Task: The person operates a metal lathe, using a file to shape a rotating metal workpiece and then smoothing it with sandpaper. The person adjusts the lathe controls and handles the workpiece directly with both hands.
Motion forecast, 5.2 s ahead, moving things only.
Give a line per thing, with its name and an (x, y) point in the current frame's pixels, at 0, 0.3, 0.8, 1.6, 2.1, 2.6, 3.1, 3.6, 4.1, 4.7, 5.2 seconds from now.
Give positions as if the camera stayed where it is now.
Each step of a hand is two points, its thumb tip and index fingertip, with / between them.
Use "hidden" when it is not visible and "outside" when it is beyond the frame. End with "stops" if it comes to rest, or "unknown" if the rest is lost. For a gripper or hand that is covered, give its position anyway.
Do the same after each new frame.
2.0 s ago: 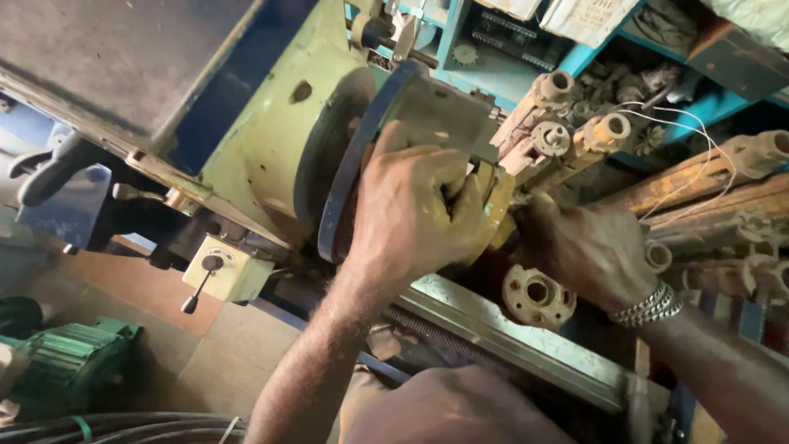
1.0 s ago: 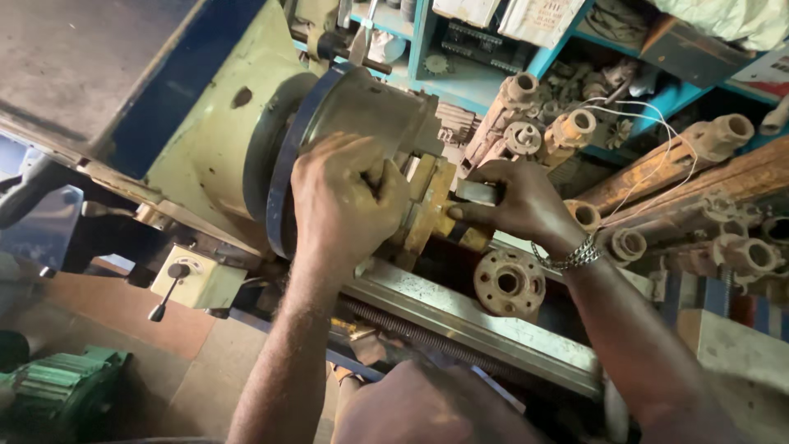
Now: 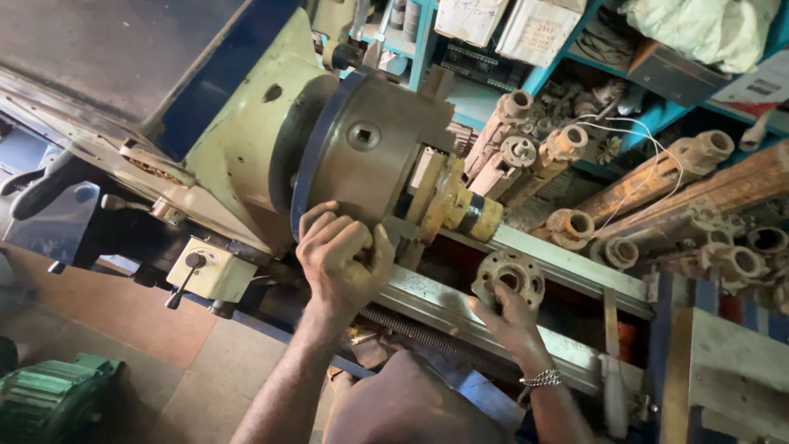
flat steel blade: (486, 296) (513, 243) (496, 188) (489, 185) (494, 190) (492, 184) (483, 183) (494, 196) (492, 261) (495, 337) (552, 254)
left hand: (375, 222)/(363, 255) (405, 219)/(389, 245) (396, 216)/(382, 242) (386, 211)/(375, 235) (383, 215)/(371, 244) (382, 214)/(373, 240) (382, 214)/(374, 242) (384, 216)/(373, 238) (469, 245)/(455, 249) (496, 207)/(503, 191) (484, 200)/(496, 195)
right hand: (471, 301)/(479, 290) (516, 248)/(510, 239) (496, 204)/(498, 185) (487, 194)/(485, 183) (492, 196)/(490, 187) (493, 201)/(492, 189) (493, 202)/(491, 189) (493, 197)/(494, 181) (503, 273)/(496, 252) (497, 348)/(493, 322) (555, 276)/(549, 250)

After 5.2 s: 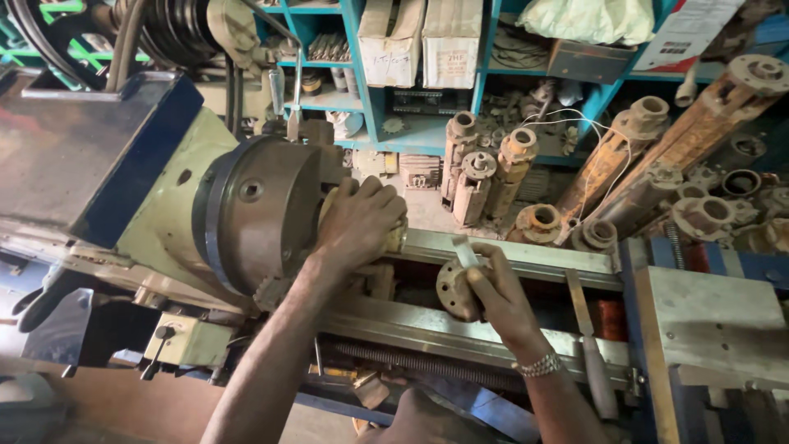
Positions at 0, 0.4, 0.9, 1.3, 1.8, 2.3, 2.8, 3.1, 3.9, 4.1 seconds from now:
flat steel blade: (466, 254) (420, 216) (415, 211) (409, 215) (404, 215) (398, 211) (433, 211) (418, 219) (397, 208) (406, 224)
left hand: (385, 220)/(396, 213) (405, 229)/(392, 211) (404, 222)/(394, 216) (399, 228)/(391, 227) (401, 240)/(393, 231) (394, 254)/(382, 247) (400, 222)/(384, 223) (399, 219)/(390, 221) (399, 241)/(393, 237) (391, 272)/(383, 275)
right hand: (470, 274)/(465, 251) (425, 226)/(426, 209) (426, 234)/(423, 208) (422, 237)/(418, 209) (418, 244)/(412, 215) (411, 232)/(408, 207) (440, 232)/(439, 209) (423, 237)/(426, 206) (409, 235)/(402, 201) (417, 250)/(416, 212)

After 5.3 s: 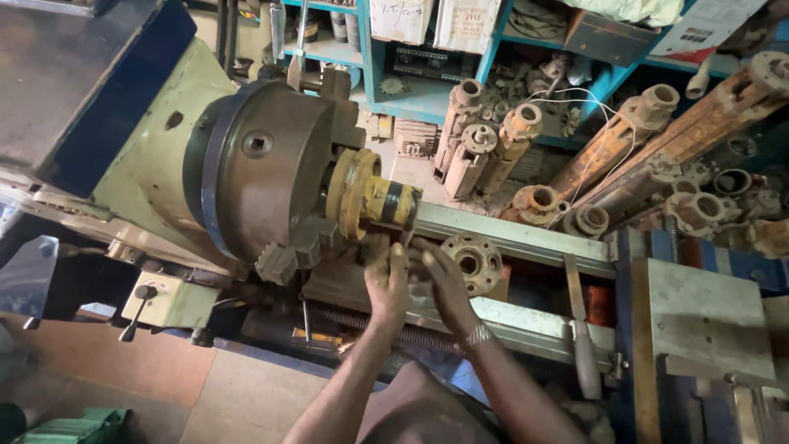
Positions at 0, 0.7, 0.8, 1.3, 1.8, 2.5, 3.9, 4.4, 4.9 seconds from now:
yellow flanged metal workpiece: (369, 196) (369, 196) (369, 196) (369, 196) (369, 196) (369, 196) (332, 204) (316, 208) (316, 208)
flat steel blade: (408, 237) hidden hidden hidden (397, 279) (410, 306) (394, 187) (385, 183) (396, 190)
left hand: (396, 250)/(407, 265) (408, 265)/(411, 288) (411, 274)/(411, 286) (328, 242)/(327, 238) (283, 301)/(267, 327) (351, 320)/(348, 310) (304, 207)/(263, 158) (291, 201)/(259, 162) (325, 188)/(282, 152)
right hand: (428, 260)/(418, 251) (532, 68)/(521, 74) outside/(594, 17) (401, 238)/(397, 249) (403, 281)/(398, 265) (417, 308)/(414, 301) (419, 200)/(408, 186) (411, 197)/(402, 180) (435, 225)/(433, 211)

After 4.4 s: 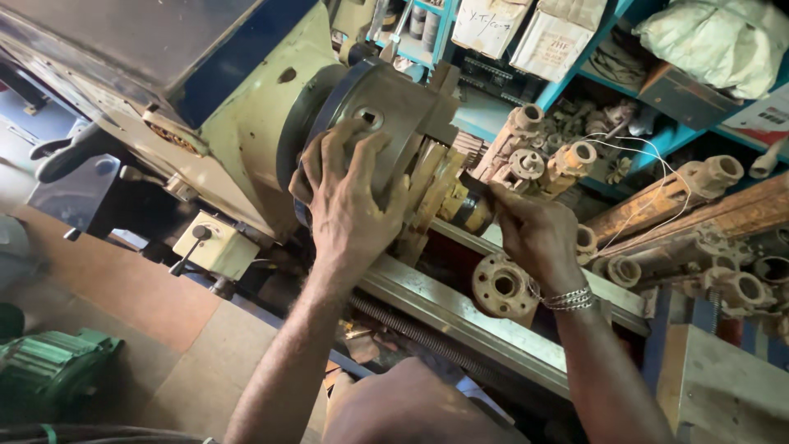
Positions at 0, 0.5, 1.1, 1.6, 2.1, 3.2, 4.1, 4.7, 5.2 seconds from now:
round steel lathe chuck: (370, 142) (373, 152) (322, 151) (371, 141) (375, 143) (372, 151) (367, 140) (375, 148) (377, 140)
flat steel blade: (475, 186) (483, 196) (493, 207) (492, 207) (485, 205) (489, 210) (478, 193) (480, 194) (476, 189)
left hand: (400, 184)/(384, 138) (432, 179)/(399, 133) (365, 196)/(329, 148) (387, 193)/(372, 150) (389, 189)/(374, 152) (392, 189)/(338, 117) (394, 181)/(354, 120) (392, 183)/(358, 125) (391, 182)/(362, 124)
right hand: (498, 207)/(493, 188) (507, 239)/(506, 224) (509, 254)/(523, 219) (508, 223)/(512, 223) (504, 222)/(512, 232) (501, 220)/(507, 226) (501, 213)/(513, 229) (495, 200)/(506, 215) (497, 202)/(508, 223)

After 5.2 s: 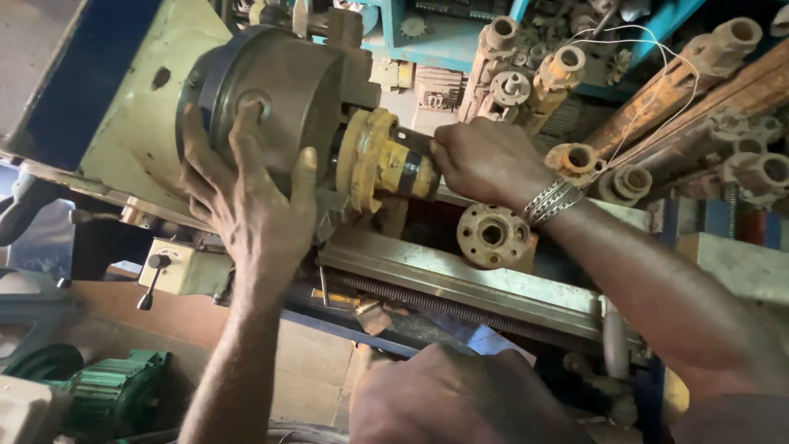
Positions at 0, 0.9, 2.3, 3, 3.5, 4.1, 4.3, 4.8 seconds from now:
round steel lathe chuck: (274, 117) (269, 131) (253, 133) (262, 132) (263, 124) (264, 129) (266, 122) (270, 120)
flat steel blade: (415, 141) (436, 152) (442, 169) (418, 140) (409, 135) (417, 146) (412, 135) (410, 132)
left hand: (308, 161)/(248, 103) (309, 171)/(246, 104) (292, 183)/(230, 123) (299, 181)/(240, 124) (300, 180)/(233, 122) (297, 182)/(237, 122) (302, 182)/(234, 121) (303, 176)/(233, 119)
right hand: (440, 151)/(460, 169) (458, 159)/(478, 177) (455, 178)/(471, 180) (438, 148)/(458, 166) (430, 145)/(450, 164) (432, 144)/(453, 162) (432, 145)/(455, 165) (430, 140)/(446, 154)

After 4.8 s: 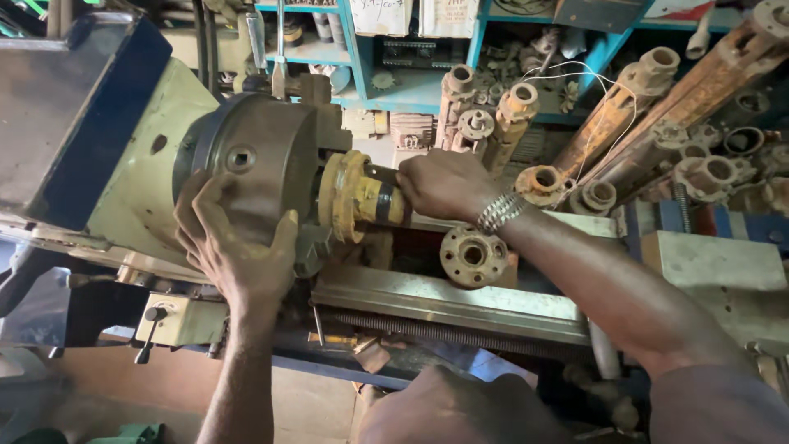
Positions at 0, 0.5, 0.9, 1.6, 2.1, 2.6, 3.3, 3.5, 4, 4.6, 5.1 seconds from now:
round steel lathe chuck: (259, 175) (262, 177) (255, 183) (254, 179) (249, 184) (236, 186) (240, 185) (246, 194) (245, 187) (247, 185) (253, 179)
flat steel blade: (385, 174) (397, 178) (382, 176) (468, 213) (400, 197) (389, 201) (382, 207) (380, 214) (411, 280) (443, 224) (470, 175)
yellow and black tape wrap: (390, 205) (390, 205) (390, 205) (390, 205) (390, 205) (390, 205) (377, 187) (380, 192) (403, 237) (450, 206) (464, 125)
left hand: (291, 221)/(227, 178) (296, 222)/(232, 177) (291, 221)/(225, 178) (292, 224)/(226, 183) (286, 225)/(213, 183) (283, 225)/(209, 186) (285, 225)/(214, 183) (290, 225)/(207, 183) (287, 225)/(202, 183) (290, 230)/(212, 185) (294, 227)/(219, 184)
right hand: (402, 179)/(419, 190) (413, 184)/(431, 196) (396, 181)/(413, 190) (455, 219)/(456, 212) (410, 220)/(409, 197) (409, 219)/(405, 204) (400, 196)/(400, 197) (399, 212)/(384, 199) (435, 276)/(420, 249) (431, 227)/(439, 216) (487, 177)/(483, 166)

